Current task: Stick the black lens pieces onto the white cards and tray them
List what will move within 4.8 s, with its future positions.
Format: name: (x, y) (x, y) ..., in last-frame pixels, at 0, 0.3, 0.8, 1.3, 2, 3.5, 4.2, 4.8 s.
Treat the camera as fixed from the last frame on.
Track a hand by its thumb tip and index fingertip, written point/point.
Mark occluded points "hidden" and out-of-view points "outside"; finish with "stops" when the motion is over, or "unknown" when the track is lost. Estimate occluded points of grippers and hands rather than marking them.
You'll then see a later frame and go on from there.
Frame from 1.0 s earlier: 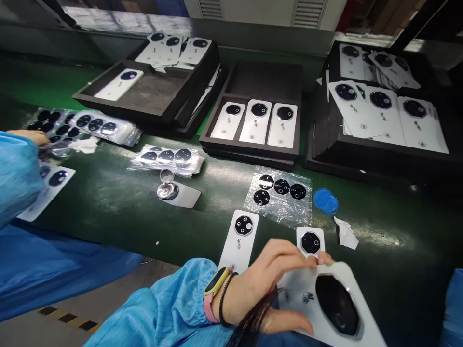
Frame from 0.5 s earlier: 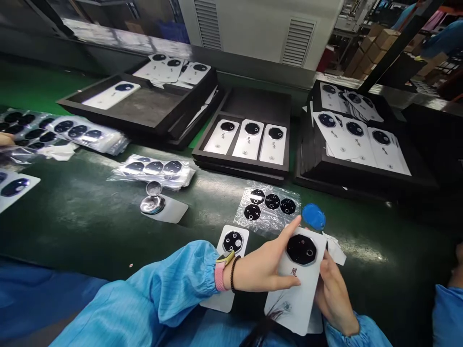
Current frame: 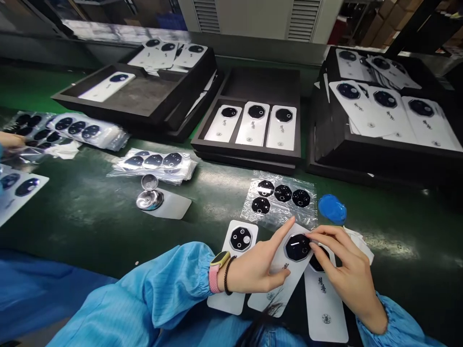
black octagonal lens piece: (298, 248) (293, 245) (296, 254) (298, 266) (318, 280) (288, 245) stops
left hand: (289, 274)/(294, 216) (285, 270)/(292, 217) (284, 272)/(288, 216) (285, 268)/(283, 208) (282, 270)/(284, 211) (283, 262)/(284, 216) stops
right hand: (314, 239)/(303, 236) (309, 242)/(299, 237) (312, 245)/(306, 252) (315, 259)/(308, 267) (323, 255)/(322, 267) (296, 243)/(294, 239) (293, 243)/(289, 240) (296, 244)/(292, 241)

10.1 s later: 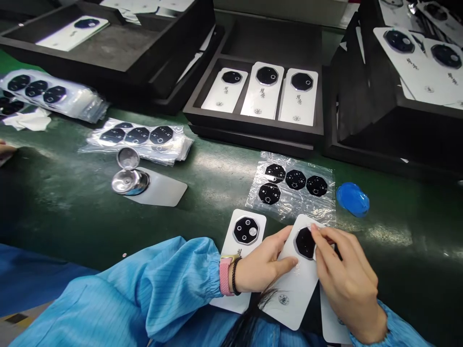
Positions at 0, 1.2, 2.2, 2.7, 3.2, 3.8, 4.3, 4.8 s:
white card with calligraphy: (295, 271) (292, 278) (297, 278) (300, 281) (301, 271) (293, 276) (288, 273) (288, 273)
black octagonal lens piece: (307, 243) (302, 247) (313, 254) (314, 256) (312, 242) (297, 238) (289, 243) (289, 243)
white wiping cloth: hidden hidden (328, 247) (328, 294) (396, 285) (398, 288) (393, 278) (388, 269)
left hand: (307, 262)/(315, 235) (312, 273)/(318, 239) (315, 279)/(326, 248) (320, 281)/(327, 244) (311, 275)/(319, 231) (304, 294)/(288, 214) (253, 324)/(281, 299) (254, 257)/(259, 267)
right hand: (321, 242)/(306, 222) (315, 254)/(299, 235) (343, 274)/(329, 256) (340, 316)/(322, 288) (403, 281)/(415, 267) (388, 264)/(378, 259) (282, 203)/(275, 196) (265, 197)/(264, 184)

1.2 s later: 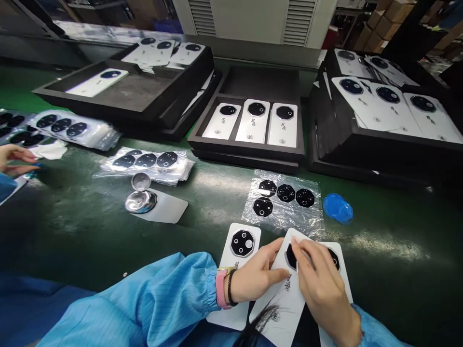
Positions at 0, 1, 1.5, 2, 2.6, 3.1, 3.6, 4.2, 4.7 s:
white card with calligraphy: (286, 287) (290, 286) (293, 288) (293, 279) (286, 285) stops
black octagonal lens piece: (294, 255) (303, 261) (304, 263) (302, 249) (289, 247) (283, 252) stops
black octagonal lens piece: (263, 206) (263, 206) (263, 206) (263, 206) (263, 206) (263, 206) (262, 206) (262, 209) (261, 216)
white wiping cloth: hidden (318, 254) (322, 302) (385, 289) (385, 290) (380, 281) (376, 274) stops
left hand: (300, 276)/(305, 246) (302, 280)/(312, 252) (305, 281)/(312, 249) (298, 276)/(305, 238) (293, 296)/(279, 224) (250, 334)/(276, 307) (249, 265)/(254, 276) (234, 213)/(243, 212) (237, 207)/(241, 210)
right hand: (303, 259)/(288, 243) (328, 276)/(313, 258) (329, 319)/(310, 290) (385, 282)/(387, 264) (367, 265)/(358, 260) (273, 214)/(267, 208) (259, 210)/(257, 198) (259, 211)/(255, 197) (260, 207)/(262, 204)

